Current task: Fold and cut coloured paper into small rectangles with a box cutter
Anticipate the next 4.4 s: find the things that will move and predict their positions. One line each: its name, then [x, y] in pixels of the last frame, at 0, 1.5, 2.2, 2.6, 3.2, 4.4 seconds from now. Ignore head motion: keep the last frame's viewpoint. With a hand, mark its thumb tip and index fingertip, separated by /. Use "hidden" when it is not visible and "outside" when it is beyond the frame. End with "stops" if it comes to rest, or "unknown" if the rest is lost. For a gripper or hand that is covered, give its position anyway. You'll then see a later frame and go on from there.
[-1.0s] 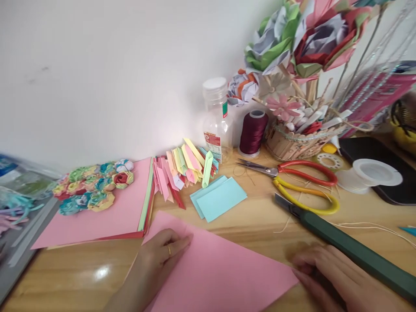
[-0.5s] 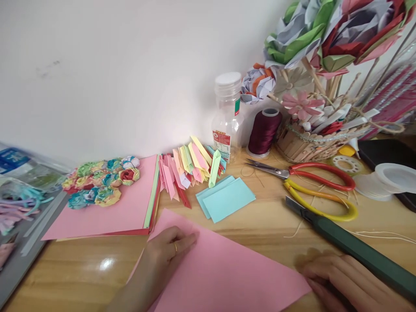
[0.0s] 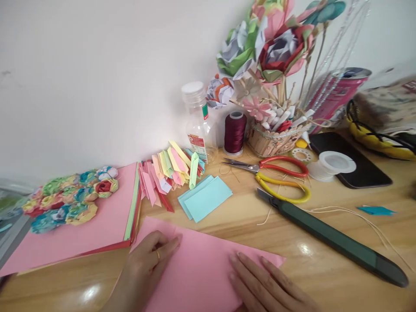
left hand: [173, 247]/[183, 240] [172, 254]/[182, 240] [172, 252]/[183, 238] [171, 251]/[181, 238] [172, 253]/[181, 239] [174, 261]/[180, 238]

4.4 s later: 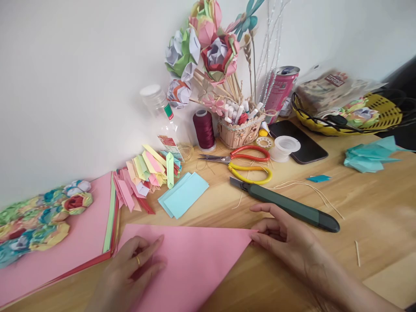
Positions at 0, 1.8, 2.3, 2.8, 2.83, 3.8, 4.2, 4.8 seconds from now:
folded pink paper sheet: [185, 263] [186, 268] [188, 266] [175, 280] [171, 282] [164, 296] [165, 283] [168, 287]
left hand: [159, 260]/[163, 237] [159, 255]/[166, 231] [161, 254]/[166, 235] [158, 254]/[166, 234] [158, 254]/[166, 234] [149, 258]/[165, 234] [140, 256]/[165, 235] [141, 256]/[165, 235]

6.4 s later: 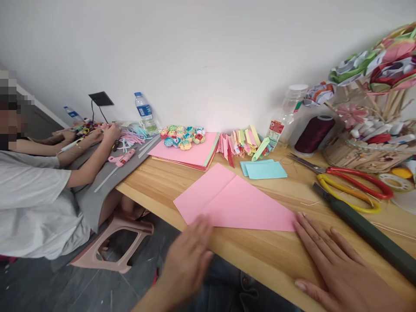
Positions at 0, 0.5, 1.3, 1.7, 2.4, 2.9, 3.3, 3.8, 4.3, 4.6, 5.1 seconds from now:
folded pink paper sheet: [229, 203] [230, 202] [238, 234] [240, 243] [230, 258] [274, 257] [264, 248] [271, 218] stops
left hand: [208, 252]/[214, 223] [215, 252]/[223, 229] [175, 248]/[188, 238] [174, 245]/[182, 240] [186, 251]/[190, 230] [217, 229]/[228, 231] [214, 220]/[226, 217] [220, 211]/[216, 218] [222, 205]/[217, 210] [222, 204]/[220, 206] [221, 204]/[221, 194]
right hand: [289, 276]/[293, 224] [291, 276]/[295, 226] [239, 195]/[242, 189] [250, 222]/[245, 197] [260, 255]/[253, 234] unknown

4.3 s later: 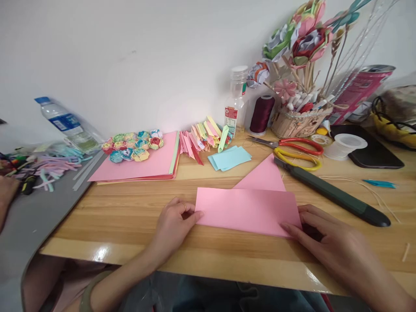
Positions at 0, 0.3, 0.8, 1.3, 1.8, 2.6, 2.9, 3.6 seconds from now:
folded pink paper sheet: [254, 204] [252, 202] [252, 203] [253, 203] [255, 203] [256, 203] [255, 204] [252, 220]
left hand: [200, 212]/[197, 219] [200, 211]/[199, 212] [200, 210]/[197, 198] [198, 212]/[198, 201] [199, 213]/[213, 207] [213, 231]/[234, 228] [200, 226]/[223, 225] [174, 218]/[197, 218]
right hand: [285, 221]/[289, 228] [284, 223]/[291, 230] [284, 220]/[292, 230] [284, 225]/[295, 228] [284, 224]/[290, 215] [233, 281]/[237, 228] [258, 277]/[259, 233] [325, 282]/[323, 242]

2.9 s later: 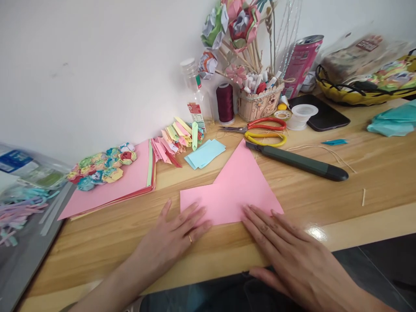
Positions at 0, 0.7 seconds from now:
folded pink paper sheet: [235, 192] [236, 208]
left hand: [188, 231]/[211, 222] [159, 231]/[183, 224]
right hand: [249, 263]/[243, 220] [307, 247]/[297, 211]

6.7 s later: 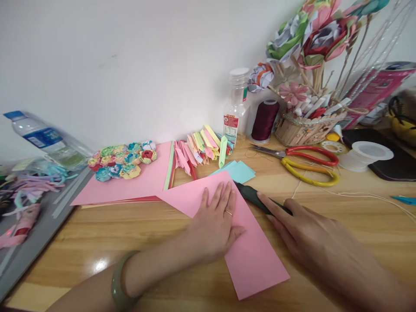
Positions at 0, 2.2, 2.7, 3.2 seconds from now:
dark green box cutter: [270, 206] [318, 204] stops

